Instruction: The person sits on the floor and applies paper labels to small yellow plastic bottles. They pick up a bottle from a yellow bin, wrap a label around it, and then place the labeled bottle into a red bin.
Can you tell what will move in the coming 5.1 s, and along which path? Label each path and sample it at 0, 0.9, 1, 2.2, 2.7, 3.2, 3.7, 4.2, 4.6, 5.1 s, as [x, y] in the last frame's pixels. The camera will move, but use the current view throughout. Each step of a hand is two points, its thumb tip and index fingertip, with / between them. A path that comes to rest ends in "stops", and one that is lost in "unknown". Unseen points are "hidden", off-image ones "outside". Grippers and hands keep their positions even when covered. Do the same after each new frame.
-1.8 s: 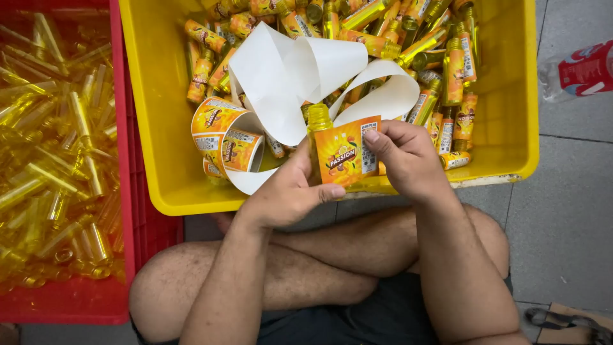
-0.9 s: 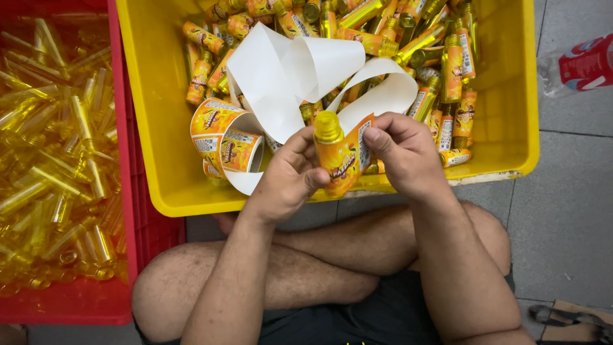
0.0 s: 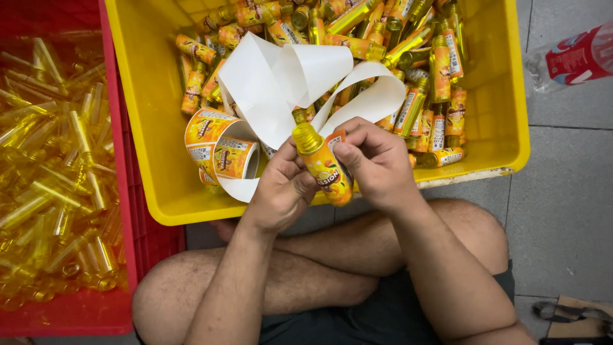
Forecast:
small yellow plastic bottle: [323, 165] [297, 156] [319, 125] [420, 8] stops
small yellow plastic bottle: hidden hidden hidden hidden hidden hidden hidden hidden [15, 187] [280, 124]
orange Passion label: [328, 172] [309, 155] [327, 126] [420, 8] stops
orange Passion label: hidden hidden hidden [310, 149] [321, 119] [270, 140] [63, 197] [86, 188] [228, 145] [389, 108]
label roll with white backing strip: [257, 121] [257, 121] [257, 121] [261, 119] [248, 102] [259, 114] stops
left hand: [312, 177]/[318, 137] [296, 158]/[289, 151] [307, 156]/[289, 118] [301, 163]/[317, 157] [247, 128]/[260, 98] [256, 154]/[232, 115] [70, 227]/[60, 219] [71, 219]/[40, 201] [34, 191]/outside [296, 131]/[273, 99]
right hand: [336, 148]/[339, 162] [306, 173]/[305, 132] [340, 148]/[339, 120] [332, 145]/[322, 147] [331, 141]/[360, 120] [285, 140]/[293, 154] [71, 200]/[84, 192] [95, 186]/[98, 183] [241, 144]/[239, 141] [410, 104]/[409, 109]

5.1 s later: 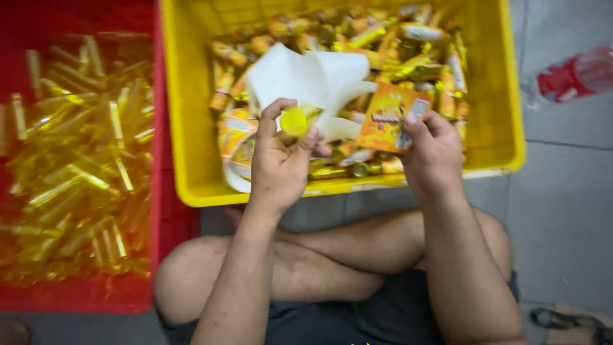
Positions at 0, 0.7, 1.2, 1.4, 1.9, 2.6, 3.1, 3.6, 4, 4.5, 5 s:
small yellow plastic bottle: [297, 125] [326, 130] [326, 134] [324, 135] [326, 134] [338, 137] [334, 149] [354, 149] [363, 160] [357, 150] [331, 144]
orange Passion label: [393, 119] [362, 137] [348, 143] [346, 144] [348, 142] [352, 144] [354, 152] [361, 155] [369, 163] [362, 155] [340, 144]
left hand: [311, 132]/[292, 103] [317, 136]/[311, 113] [307, 139]/[318, 116] [307, 141]/[318, 116] [314, 142]/[322, 116] [344, 162]/[342, 125] [313, 144]/[335, 119] [357, 188]/[358, 140] [357, 200]/[360, 151] [351, 181]/[345, 145] [327, 151]/[324, 133]
right hand: [412, 116]/[411, 120] [364, 135]/[370, 147] [358, 142]/[361, 151] [357, 143]/[360, 151] [356, 143]/[358, 151] [370, 137]/[363, 152] [366, 141]/[366, 162] [373, 142]/[371, 165] [370, 147]/[372, 170] [360, 147]/[357, 157] [339, 167]/[340, 143]

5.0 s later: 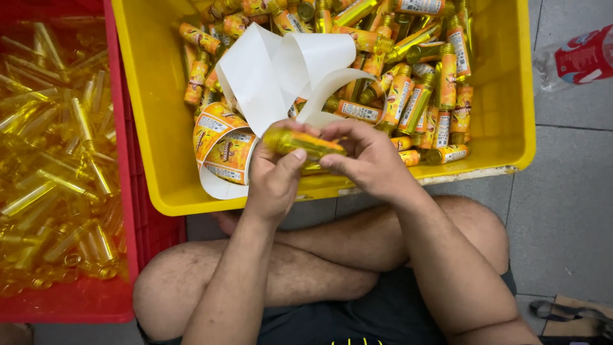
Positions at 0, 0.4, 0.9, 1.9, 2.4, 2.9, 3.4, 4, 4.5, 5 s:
small yellow plastic bottle: [305, 145] [427, 40] [428, 29] stops
orange Passion label: [314, 145] [428, 45] [428, 27] stops
orange Passion label: hidden hidden [298, 123] [325, 109] [310, 148] [425, 111] [241, 156] [33, 236] [183, 154] [386, 108]
label roll with white backing strip: [257, 113] [257, 113] [268, 104] [269, 110] [271, 115] [276, 106] [293, 90] stops
left hand: [305, 149]/[302, 128] [298, 155]/[272, 115] [279, 137]/[285, 126] [299, 161]/[304, 149] [303, 165]/[322, 161] [264, 143]/[261, 99] [225, 184]/[184, 134] [82, 262]/[97, 249] [72, 251]/[81, 252] [254, 136]/[232, 76]
right hand: [323, 163]/[324, 135] [419, 80]/[473, 56] [308, 151]/[325, 146] [318, 134]/[352, 113] [322, 161]/[314, 157] [413, 135]/[450, 108] [262, 160]/[258, 160] [34, 236]/[57, 239] [183, 152]/[199, 167] [398, 114]/[394, 111]

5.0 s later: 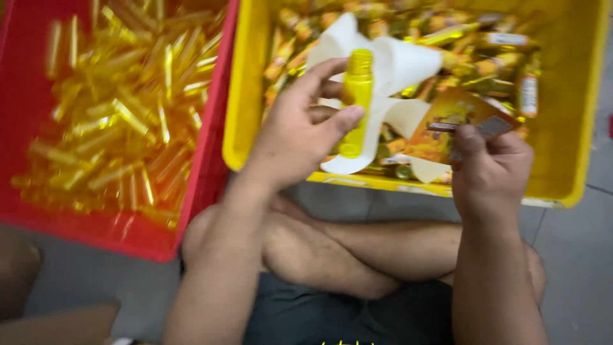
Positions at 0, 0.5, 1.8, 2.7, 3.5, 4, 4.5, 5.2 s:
small yellow plastic bottle: [356, 103] [389, 110] [418, 113] [431, 121] [421, 130] [446, 138] [439, 149] [419, 132]
orange Passion label: [458, 127] [447, 124] [448, 135] [447, 138] [432, 144] [446, 146] [442, 157] [420, 141]
left hand: [353, 120]/[345, 66] [372, 109]/[377, 93] [400, 125]/[406, 96] [404, 131]/[421, 100] [376, 101]/[423, 126] [432, 173]/[451, 117] [417, 182]/[432, 134] [413, 156]/[415, 119]
right hand: [468, 134]/[464, 131] [444, 116]/[444, 128] [446, 131]/[444, 130] [453, 131]/[441, 135] [437, 134]/[432, 154] [451, 132]/[442, 151] [443, 137]/[433, 154] [418, 139]/[420, 126]

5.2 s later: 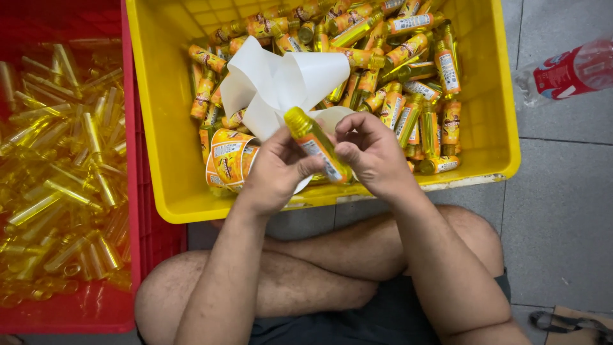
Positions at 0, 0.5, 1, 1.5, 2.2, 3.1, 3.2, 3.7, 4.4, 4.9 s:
small yellow plastic bottle: [318, 146] [420, 65] [421, 87] stops
orange Passion label: [322, 153] [423, 67] [421, 87] stops
orange Passion label: hidden hidden hidden [321, 139] [350, 124] [324, 149] [330, 149] [494, 77] [371, 144] [439, 128]
label roll with white backing strip: [264, 117] [264, 117] [270, 112] [280, 110] [281, 115] [279, 116] [278, 118] [282, 117] [296, 122] [300, 119]
left hand: [327, 166]/[322, 129] [320, 163]/[293, 137] [286, 143]/[287, 137] [296, 167]/[299, 153] [316, 159]/[313, 142] [313, 166]/[327, 130] [314, 169]/[329, 131] [340, 192]/[319, 139] [310, 153]/[283, 103] [299, 154]/[293, 104]
right hand: [335, 146]/[339, 131] [401, 93]/[445, 65] [337, 138]/[340, 137] [360, 131]/[357, 113] [380, 104]/[413, 104] [339, 150]/[323, 145] [352, 141]/[339, 141] [550, 86]/[532, 63] [424, 128]/[377, 107] [478, 100]/[429, 90]

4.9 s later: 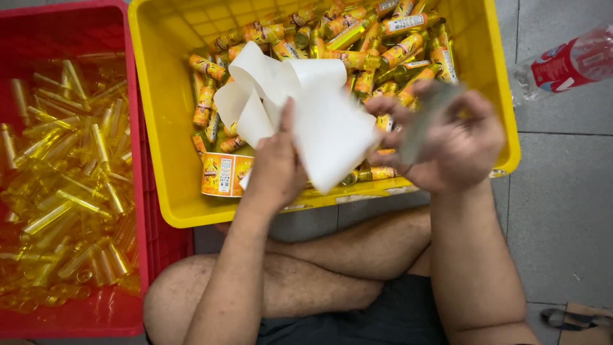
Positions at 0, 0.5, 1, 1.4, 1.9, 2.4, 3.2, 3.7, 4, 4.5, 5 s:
small yellow plastic bottle: hidden hidden hidden hidden hidden hidden [257, 117] [316, 140] stops
orange Passion label: [428, 123] [508, 79] [305, 157] [305, 149] [208, 189] [101, 220] [346, 147] [367, 145] [353, 152] stops
label roll with white backing strip: [297, 120] [290, 117] [279, 108] [291, 111] stops
left hand: [295, 155]/[288, 106] [315, 167]/[289, 140] [278, 159]/[293, 122] [291, 158]/[271, 106] [177, 212]/[164, 186] [130, 245]/[109, 244] [249, 154]/[241, 97] [306, 144]/[316, 113] [303, 139]/[316, 112] [302, 141]/[319, 112] [303, 142]/[322, 114]
right hand: [467, 94]/[415, 86] [561, 100]/[512, 34] [320, 184]/[347, 145] [342, 164]/[328, 119] [221, 191]/[212, 186] [101, 214]/[112, 224] [364, 145]/[356, 141] [379, 133]/[379, 142] [365, 142]/[363, 148] [364, 146]/[362, 150] [361, 146]/[358, 148]

